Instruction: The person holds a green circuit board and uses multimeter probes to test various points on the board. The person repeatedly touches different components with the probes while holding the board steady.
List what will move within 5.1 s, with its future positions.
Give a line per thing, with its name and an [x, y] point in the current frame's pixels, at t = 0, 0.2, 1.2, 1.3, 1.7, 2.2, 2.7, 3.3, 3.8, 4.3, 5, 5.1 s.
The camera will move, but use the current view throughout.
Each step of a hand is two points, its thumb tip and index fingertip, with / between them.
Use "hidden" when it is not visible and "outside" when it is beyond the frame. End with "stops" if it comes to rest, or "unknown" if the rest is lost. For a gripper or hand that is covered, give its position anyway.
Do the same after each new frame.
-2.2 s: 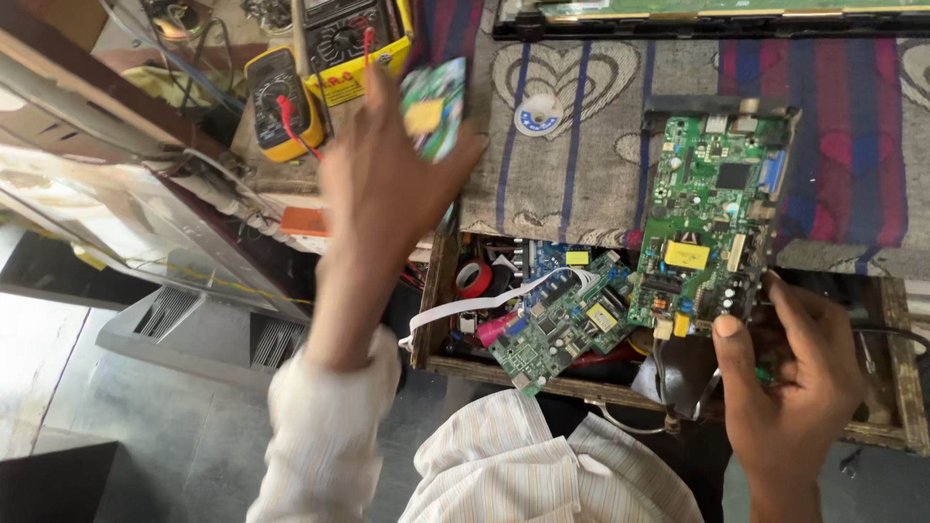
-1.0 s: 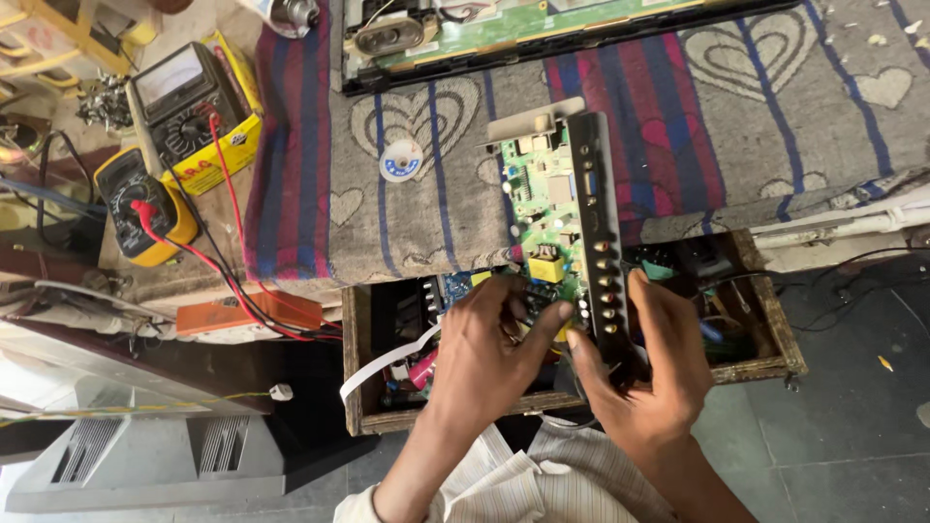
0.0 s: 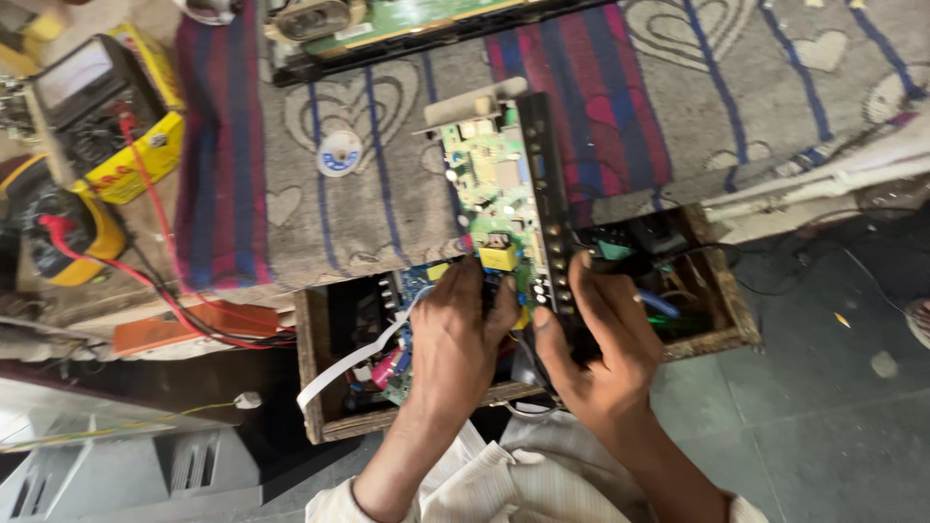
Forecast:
large green circuit board with black bracket: [501, 211] [496, 207] [306, 232] [304, 215] [323, 224] [360, 189] [366, 178] [366, 178] [362, 178] stops
dull green circuit board with blue port: [400, 375] [400, 375] [400, 375] [400, 375] [400, 375] [400, 375] [424, 354] [389, 305] [412, 331] stops
round yellow tin: hidden hidden [504, 328] [504, 328] [529, 339] [716, 94] stops
yellow-handled screwdriver: hidden hidden hidden hidden hidden hidden hidden [404, 371] [404, 371] [417, 372] [541, 332] [506, 322]
left hand: [511, 281]/[485, 270] [505, 278]/[479, 272] [330, 284]/[304, 325] [321, 272]/[299, 300] [338, 279]/[311, 295] [355, 273]/[305, 277] [426, 402]/[397, 344] [396, 349]/[380, 336] [396, 294]/[315, 184] [416, 282]/[315, 174] [427, 262]/[332, 194] [426, 268]/[341, 202]
right hand: [548, 310]/[578, 254] [545, 305]/[578, 249] [581, 290]/[563, 265] [543, 367]/[542, 308] [512, 358]/[519, 308] [724, 228]/[726, 194] [557, 337]/[512, 334] [513, 350]/[495, 341] [507, 359]/[484, 323] [507, 376]/[477, 329] [618, 293]/[628, 260] [613, 305]/[622, 268]

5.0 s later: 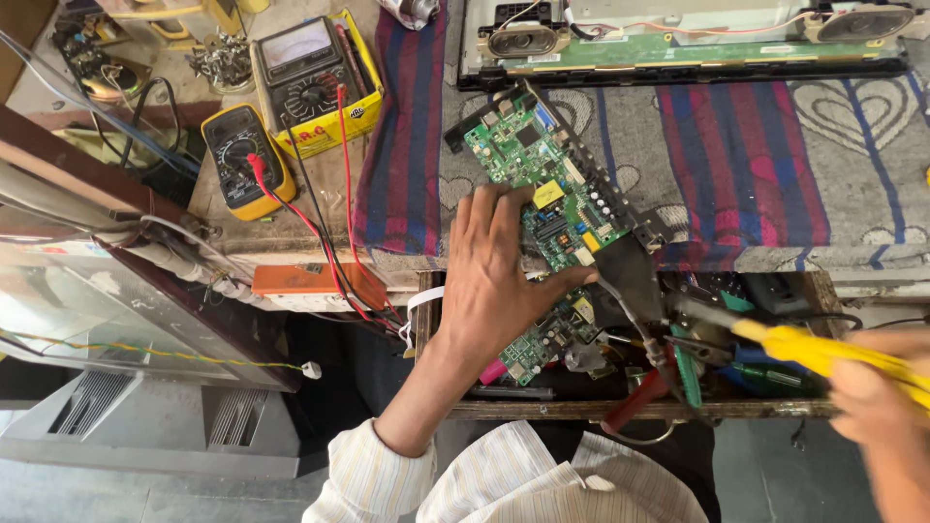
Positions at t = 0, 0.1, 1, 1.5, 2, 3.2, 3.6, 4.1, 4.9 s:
yellow-handled screwdriver: [806, 349] [812, 328] [543, 261] [572, 276] [812, 297] hidden hidden hidden [767, 330]
left hand: [590, 274]/[531, 191] [581, 280]/[529, 200] [581, 283]/[565, 217] [583, 279]/[559, 210] [537, 256]/[513, 237] [353, 320]/[340, 320] [382, 316]/[375, 319] [405, 320]/[403, 308] [390, 338]/[389, 353]
right hand: [774, 348]/[792, 320] [781, 356]/[800, 324] [596, 270]/[598, 240] [622, 327]/[620, 295] [847, 355]/[864, 332] [604, 274]/[588, 266] [307, 92]/[327, 81] [293, 91]/[323, 76] [475, 441]/[493, 416]

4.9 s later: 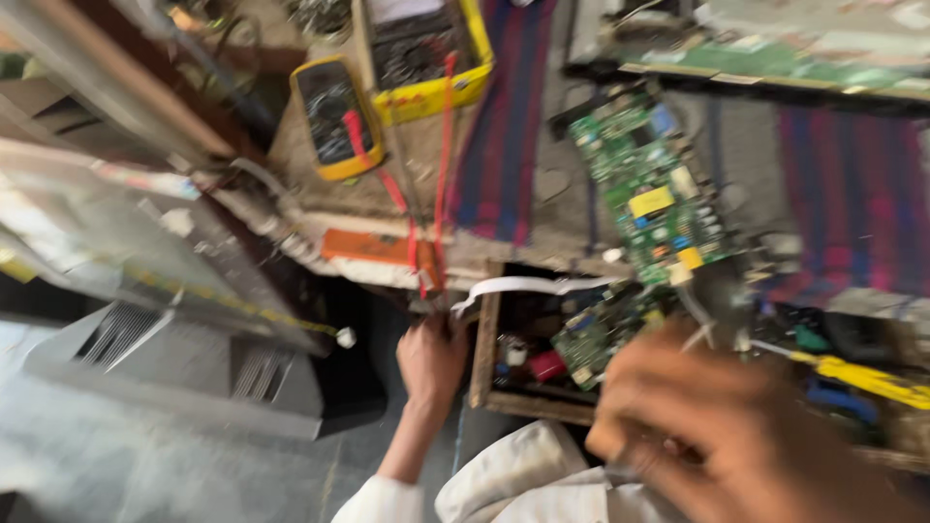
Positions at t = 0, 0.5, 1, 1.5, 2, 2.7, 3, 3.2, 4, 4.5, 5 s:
large green circuit board with black bracket: [650, 186] [650, 186] [650, 186] [650, 186] [650, 186] [713, 210] [696, 198] [694, 180] [708, 200] [697, 297] [712, 308]
red multimeter probe: hidden [474, 468] [569, 472] [700, 371] [899, 218] [830, 294] [851, 293] [843, 290] [897, 349] [852, 428] [875, 417]
black multimeter probe: hidden [446, 426] [474, 400] [514, 363] [574, 308] [619, 372] [606, 353] [626, 366] [644, 344] [624, 408] [634, 423]
left hand: [453, 316]/[448, 330] [465, 459]/[451, 460] [428, 461]/[418, 426] [732, 390]/[725, 291] [602, 306]/[581, 285] [664, 351]/[658, 307] [643, 347]/[639, 303] [677, 365]/[658, 315] [658, 365]/[644, 309] [653, 396]/[653, 362] [664, 396]/[658, 368]
right hand: [598, 442]/[616, 420] [487, 480]/[486, 458] [608, 501]/[597, 490] [739, 355]/[763, 311] [790, 259]/[824, 203] [740, 312]/[774, 309] [755, 307]/[792, 315] [753, 313]/[782, 324] [792, 355]/[829, 369] [761, 430]/[807, 440] [793, 439]/[826, 409]

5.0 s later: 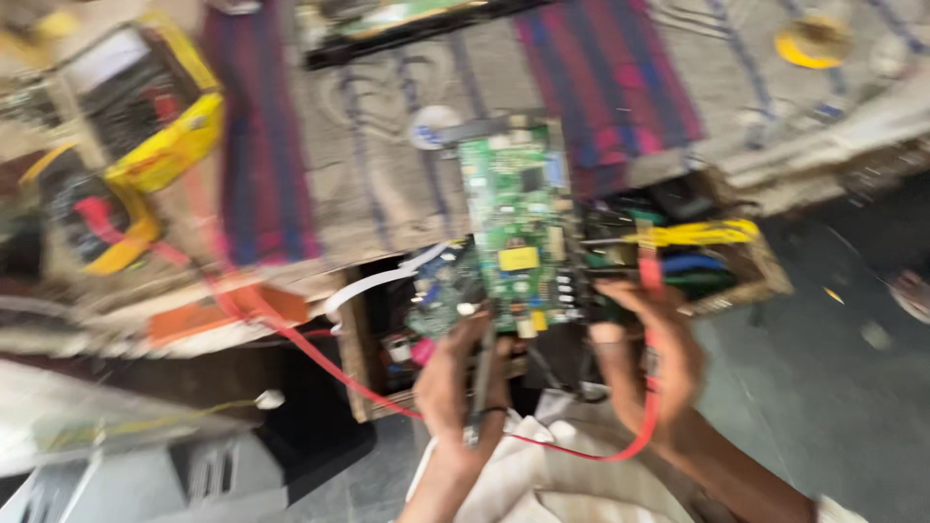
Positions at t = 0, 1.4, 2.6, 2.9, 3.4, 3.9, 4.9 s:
large green circuit board with black bracket: [520, 232] [522, 223] [521, 224] [519, 222] [519, 213] [524, 214] [523, 224]
red multimeter probe: [650, 269] [576, 356] [571, 352] [570, 347] [572, 338] [577, 333] [579, 348]
left hand: [500, 339]/[478, 319] [506, 347]/[496, 315] [505, 352]/[497, 321] [501, 350]/[493, 319] [500, 349]/[489, 323] [501, 349]/[490, 323] [501, 358]/[490, 326]
right hand: [604, 322]/[615, 282] [542, 317]/[537, 304] [539, 318]/[531, 305] [537, 314]/[532, 301] [536, 306]/[533, 297] [539, 303]/[536, 285] [541, 310]/[536, 295]

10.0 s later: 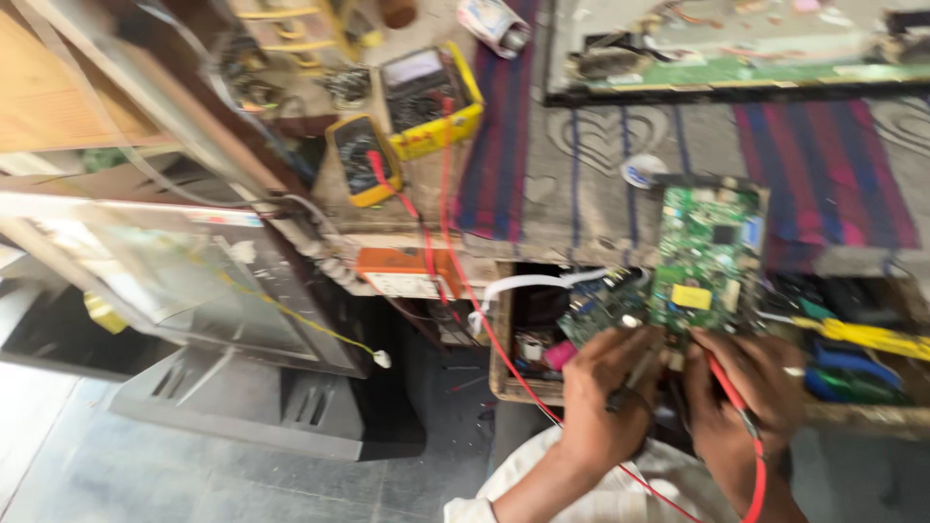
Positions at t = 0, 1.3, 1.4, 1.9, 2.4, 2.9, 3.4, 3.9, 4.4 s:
red multimeter probe: hidden [755, 377] [754, 376] [745, 377] [743, 382] [724, 383] [719, 383] stops
black multimeter probe: hidden [388, 189] [379, 108] [411, 106] [570, 396] [622, 393] [622, 387] [618, 383] [617, 381]
left hand: [658, 358]/[657, 327] [394, 172]/[396, 136] [391, 91]/[385, 67] [419, 107]/[414, 83] [621, 380]/[642, 358] [648, 368]/[652, 343] [647, 366]/[652, 339] [646, 364]/[648, 337] [649, 360]/[645, 334]
right hand: [695, 343]/[698, 328] [722, 346]/[726, 333] [719, 338]/[723, 329] [713, 343]/[721, 326] [714, 346]/[726, 332] [698, 350]/[708, 337] [692, 349]/[698, 331] stops

